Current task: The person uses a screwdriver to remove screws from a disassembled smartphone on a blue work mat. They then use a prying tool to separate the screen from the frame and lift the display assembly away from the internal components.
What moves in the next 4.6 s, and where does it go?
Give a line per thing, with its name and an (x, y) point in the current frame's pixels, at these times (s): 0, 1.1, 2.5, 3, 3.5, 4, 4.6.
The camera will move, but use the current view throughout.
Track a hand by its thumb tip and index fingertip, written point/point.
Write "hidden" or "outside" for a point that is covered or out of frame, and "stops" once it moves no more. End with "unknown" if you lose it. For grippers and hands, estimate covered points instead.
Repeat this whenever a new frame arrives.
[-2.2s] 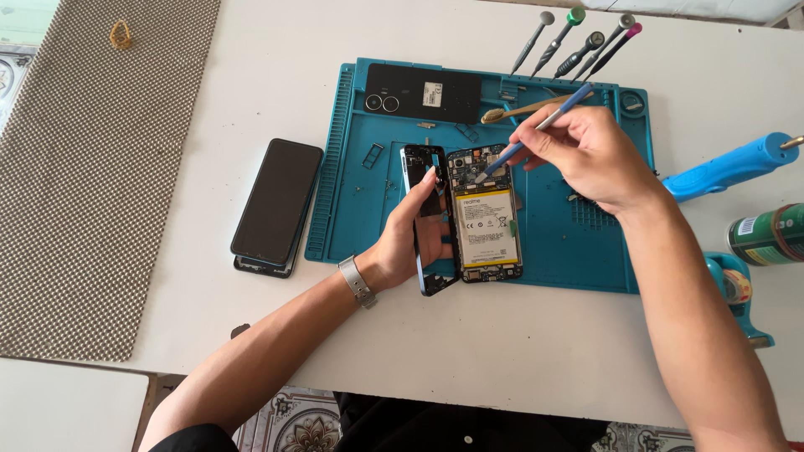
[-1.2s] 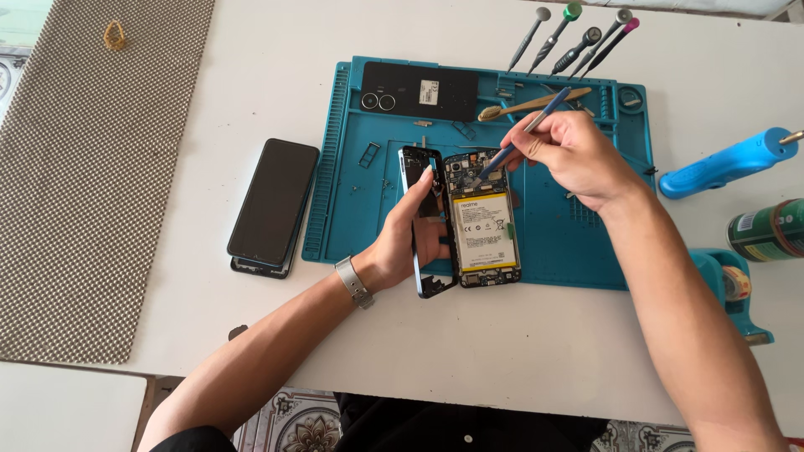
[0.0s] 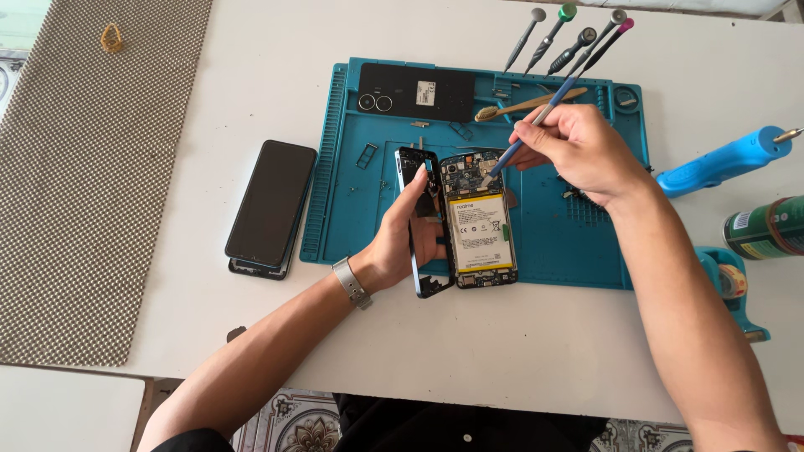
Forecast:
blue prying tool: (534, 124) (542, 118) (504, 176) (487, 187) (536, 119) (535, 143) (526, 143)
right hand: (521, 128)/(514, 141) (532, 119)/(523, 134) (488, 182)/(501, 188) (495, 196)/(477, 185) (521, 127)/(510, 147) (508, 165)/(516, 161) (504, 152)/(523, 174)

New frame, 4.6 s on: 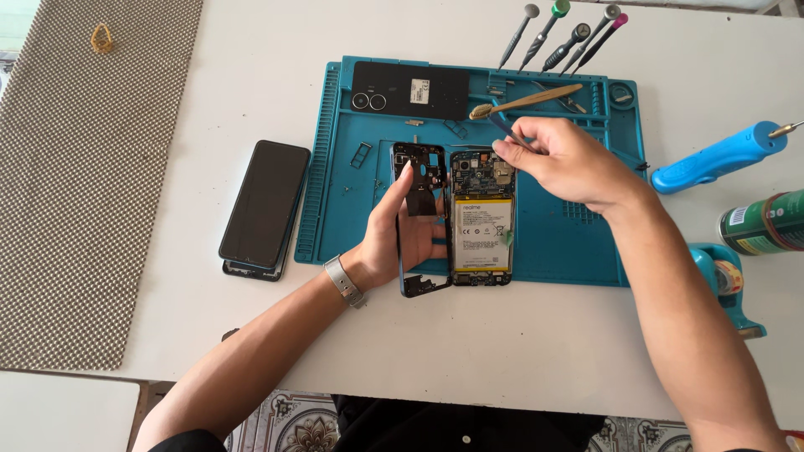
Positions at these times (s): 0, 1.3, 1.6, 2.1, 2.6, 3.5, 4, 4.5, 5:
blue prying tool: (520, 139) (549, 104) (507, 128) (499, 160) (440, 205) (612, 146) (512, 186) (536, 218) hidden
hollow black phone frame: (422, 220) (404, 204) (404, 204) (404, 204) (415, 206) (597, 151) stops
phone display assembly with battery: (482, 218) (498, 209) (454, 225) (326, 138) (322, 131) (374, 161) (422, 206) (434, 224) (418, 203)
small phone motherboard: (482, 173) (500, 152) (454, 172) (292, 89) (288, 81) (355, 111) (419, 150) (466, 171) (476, 173)
left hand: (405, 165)/(466, 183) (430, 198)/(434, 154) (429, 189)/(499, 191) (280, 113)/(348, 85) (257, 114)/(337, 75) (311, 135)/(401, 113) (384, 161)/(454, 173) (460, 198)/(431, 194) (423, 164)/(450, 162)
right hand: (498, 150)/(518, 171) (529, 116)/(525, 137) (493, 136)/(492, 145) (507, 167)/(513, 169) (437, 216)/(450, 217) (617, 156)/(626, 159) (516, 187)/(532, 194) (496, 142)/(424, 176) (513, 136)/(447, 163)

